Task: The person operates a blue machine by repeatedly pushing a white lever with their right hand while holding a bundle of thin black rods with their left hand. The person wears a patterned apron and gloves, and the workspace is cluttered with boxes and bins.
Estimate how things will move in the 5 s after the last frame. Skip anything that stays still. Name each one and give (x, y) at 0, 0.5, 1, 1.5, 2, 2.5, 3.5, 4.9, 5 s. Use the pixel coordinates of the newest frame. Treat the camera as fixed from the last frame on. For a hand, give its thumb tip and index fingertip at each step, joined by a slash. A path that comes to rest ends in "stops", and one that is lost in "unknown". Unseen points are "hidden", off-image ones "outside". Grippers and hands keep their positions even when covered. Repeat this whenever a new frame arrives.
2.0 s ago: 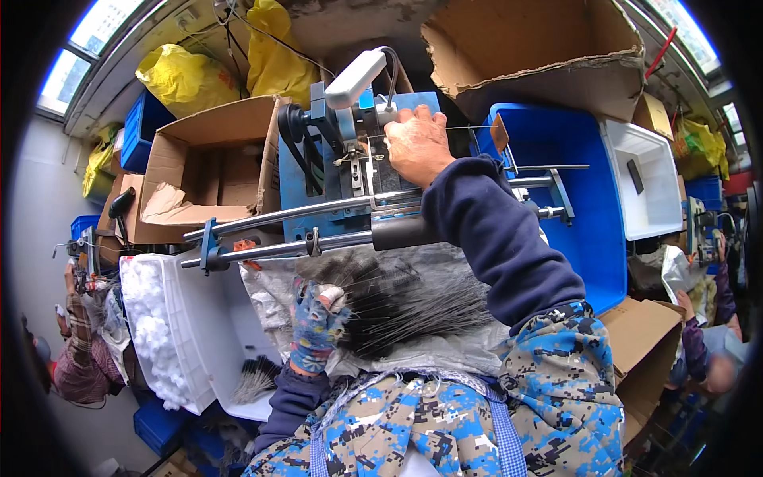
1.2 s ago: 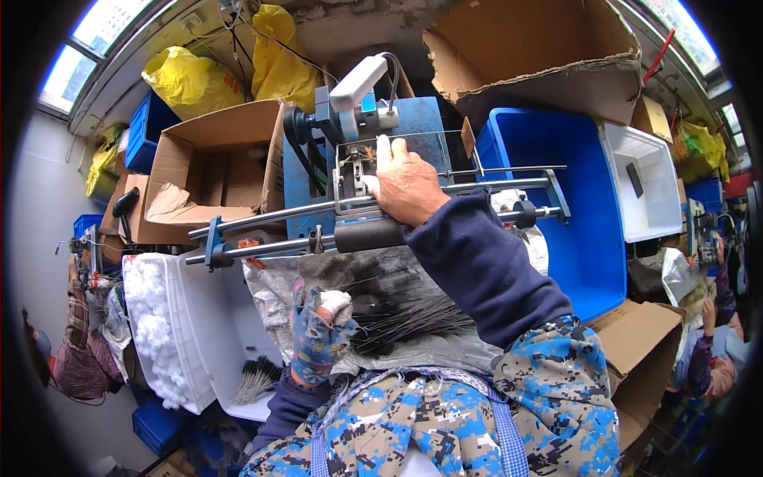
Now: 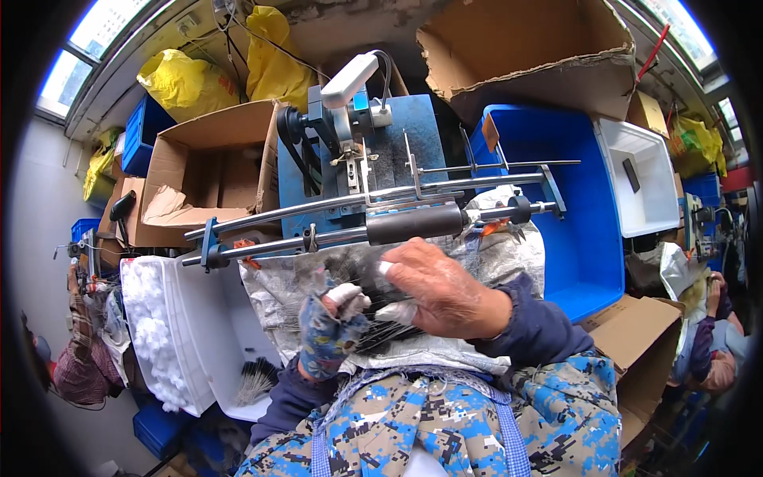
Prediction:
sliding metal carriage with black grip: (414, 224) (414, 224) (414, 224) (414, 224) (414, 224) (414, 224) (366, 234) (414, 224) (414, 224)
bundle of thin black rods: (370, 320) (366, 305) (362, 306) (366, 305) (368, 304) (370, 305) (372, 311) (377, 339) (376, 345)
thin wire brush rod: hidden (465, 140) (447, 132) (447, 135) (446, 134) (446, 129) (405, 132) hidden hidden
left hand: (358, 304)/(354, 291) (344, 295)/(331, 265) (341, 302)/(336, 283) (349, 306)/(345, 288) (350, 303)/(349, 291) (353, 301)/(352, 289) (353, 310)/(353, 298) (368, 320)/(358, 298) (368, 319)/(356, 293)
right hand: (388, 304)/(380, 271) (402, 142)/(394, 137) (385, 145)/(382, 139) (385, 145)/(380, 140) (386, 148)/(382, 142) (384, 143)/(381, 138) (357, 182)/(374, 144) (370, 310)/(358, 285) (354, 316)/(343, 294)

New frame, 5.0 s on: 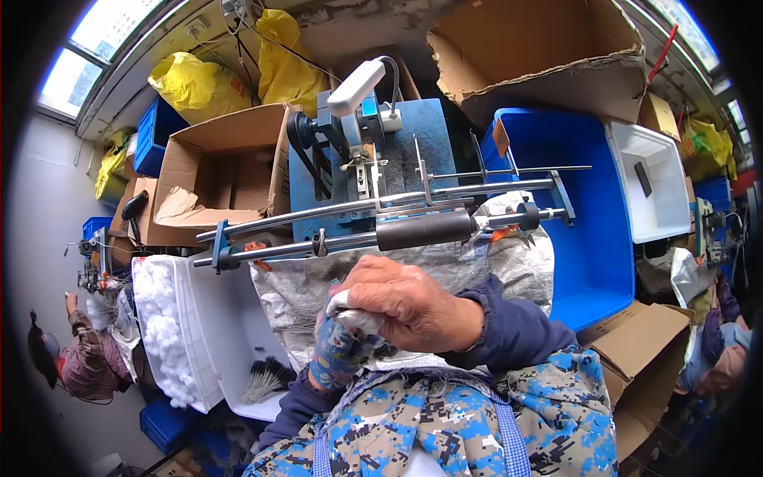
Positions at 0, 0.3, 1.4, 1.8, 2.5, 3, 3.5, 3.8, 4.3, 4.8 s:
sliding metal carriage with black grip: (424, 230) (424, 230) (424, 230) (424, 230) (412, 233) (390, 236) (424, 232) stops
bundle of thin black rods: (384, 348) (378, 314) (374, 311) (376, 311) (381, 311) (364, 311) (355, 305) (346, 312) (371, 311) (366, 311)
thin wire brush rod: hidden (470, 251) (456, 134) (455, 133) (450, 134) (428, 136) (440, 136) hidden hidden hidden
thin wire brush rod: hidden hidden hidden hidden hidden hidden hidden hidden (431, 151) (457, 138)
left hand: (377, 323)/(366, 297) (363, 314)/(355, 300) (356, 316)/(347, 294) (360, 318)/(353, 296) (364, 317)/(362, 295) (339, 307)/(333, 292) (308, 292)/(307, 285) (291, 298)/(289, 287) (345, 316)/(333, 284) (339, 312)/(336, 296)
right hand: (362, 321)/(351, 299) (473, 172)/(449, 180) (396, 149)/(394, 147) (389, 148)/(389, 147) (405, 182)/(419, 146) (385, 187)/(401, 145) (461, 148)/(457, 147) (451, 283)/(436, 270) (435, 169)/(432, 158) (399, 148)/(399, 144)

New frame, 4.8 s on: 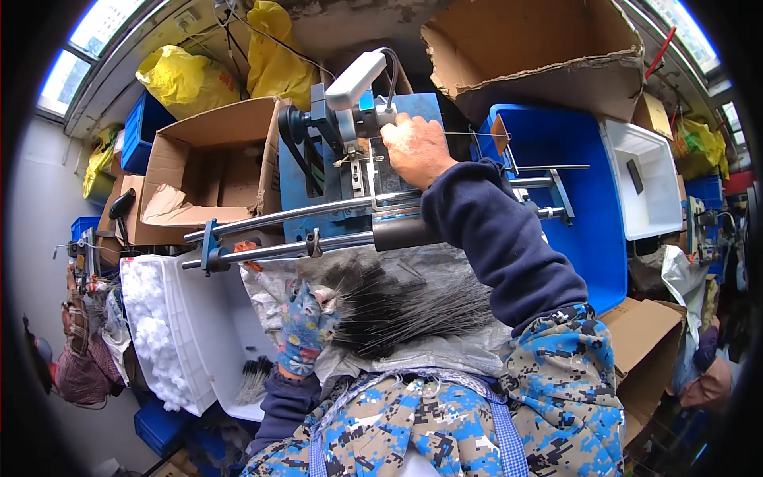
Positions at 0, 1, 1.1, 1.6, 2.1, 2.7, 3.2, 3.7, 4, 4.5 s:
sliding metal carriage with black grip: (407, 234) (416, 232) (409, 232) (389, 234) (422, 230) stops
bundle of thin black rods: (360, 310) (389, 313) (387, 312) (377, 311) (382, 312) (382, 342) (371, 308) (370, 309) (372, 309) (381, 309)
thin wire brush rod: (455, 134) (455, 130) (449, 128) (427, 131) (432, 131) hidden hidden hidden hidden hidden
left hand: (332, 311)/(329, 295) (367, 308)/(370, 297) (365, 309)/(366, 297) (356, 310)/(357, 300) (361, 313)/(357, 297) (376, 318)/(363, 290) (347, 298)/(337, 277) (345, 305)/(345, 290) (351, 307)/(348, 292) (359, 305)/(359, 295)
right hand: (396, 142)/(395, 138) (407, 178)/(421, 140) (399, 177)/(414, 138) (382, 183)/(398, 139) (453, 145)/(449, 137) (367, 316)/(355, 307) (402, 139)/(400, 138) (394, 144)/(390, 139) (389, 143)/(388, 140) (412, 180)/(424, 141)

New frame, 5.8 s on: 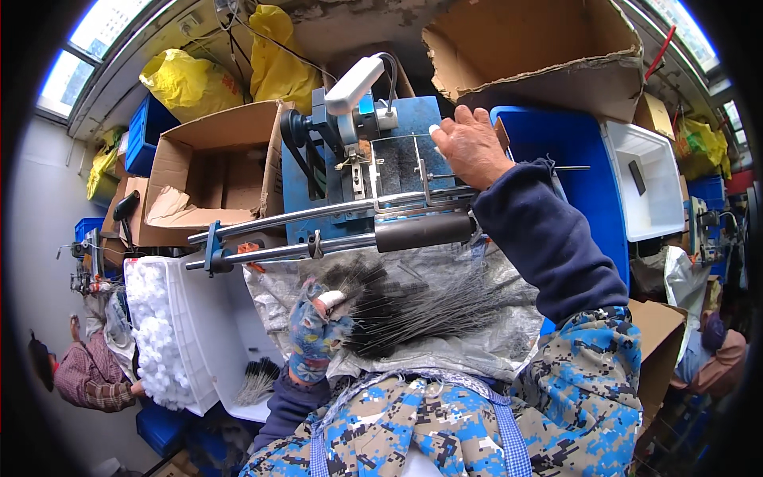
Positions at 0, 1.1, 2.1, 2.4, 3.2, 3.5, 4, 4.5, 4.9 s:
sliding metal carriage with black grip: (423, 231) (423, 231) (423, 231) (423, 231) (423, 231) (423, 231) (414, 236) (355, 245) (410, 236)
thin wire brush rod: hidden (479, 148) (455, 135) (454, 136) (454, 133) (461, 131) (444, 132) (400, 137) (427, 135)
left hand: (343, 307)/(337, 293) (338, 305)/(325, 275) (341, 304)/(342, 293) (343, 303)/(345, 296) (351, 311)/(350, 296) (348, 309)/(350, 298) (353, 316)/(354, 302) (341, 314)/(338, 308) (340, 314)/(338, 305)
right hand: (448, 143)/(444, 132) (406, 154)/(401, 153) (398, 150)/(393, 144) (398, 150)/(394, 144) (391, 145)/(385, 142) (401, 148)/(402, 135) (410, 181)/(422, 141) (355, 187)/(373, 144) (436, 146)/(439, 126)

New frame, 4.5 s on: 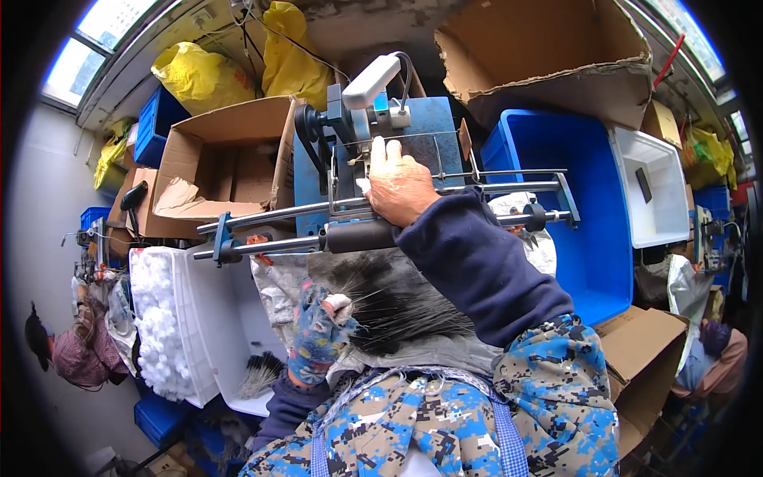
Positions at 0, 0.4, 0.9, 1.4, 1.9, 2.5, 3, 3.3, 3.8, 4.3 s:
sliding metal carriage with black grip: (367, 236) (423, 229) (423, 229) (423, 229) (423, 229) (423, 229) (425, 229) (419, 231) (397, 234) (415, 233)
thin wire brush rod: (411, 135) (438, 134) hidden hidden hidden hidden hidden hidden hidden hidden
thin wire brush rod: hidden hidden hidden (439, 151) (461, 135) (463, 133) (464, 134) (454, 134) (433, 135) (445, 133)
left hand: (347, 308)/(345, 303) (346, 309)/(345, 300) (323, 305)/(319, 298) (348, 308)/(333, 280) (340, 309)/(327, 282) (344, 314)/(330, 282) (351, 309)/(352, 293) (356, 308)/(355, 295) (348, 310)/(346, 296) (355, 306)/(354, 291)
right hand: (366, 183)/(384, 141) (446, 145)/(450, 125) (483, 242)/(474, 235) (440, 161)/(422, 152) (403, 147)/(401, 142) (400, 147)/(395, 143) (420, 180)/(434, 141) (411, 178)/(427, 140) (392, 183)/(409, 139) (463, 148)/(460, 144)

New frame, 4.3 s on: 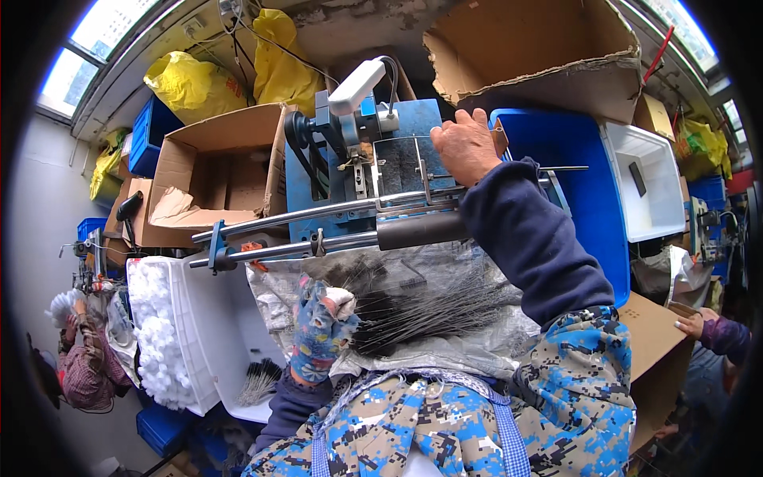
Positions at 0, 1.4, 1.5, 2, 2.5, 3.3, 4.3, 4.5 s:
sliding metal carriage with black grip: (423, 230) (423, 230) (423, 230) (423, 230) (408, 238) (379, 241) (408, 234) (408, 234)
bundle of thin black rods: (373, 312) (361, 313) (359, 312) (359, 311) (349, 314) (366, 318) (393, 326) (365, 315)
thin wire brush rod: hidden (446, 139) (448, 139) (447, 137) (436, 139) (411, 139) hidden hidden
thin wire brush rod: hidden hidden hidden hidden hidden (375, 308) (407, 239) (432, 178)
left hand: (347, 313)/(344, 299) (332, 312)/(324, 288) (332, 312)/(328, 293) (328, 315)/(328, 304) (314, 328)/(314, 313) (335, 327)/(337, 313) (368, 310)/(368, 297) (337, 315)/(324, 288)
right hand: (446, 150)/(443, 146) (388, 153)/(384, 148) (389, 153)/(385, 148) (388, 154)/(383, 150) (399, 169)/(407, 142) (374, 191)/(389, 151) (403, 247)/(374, 234) (427, 188)/(410, 166)

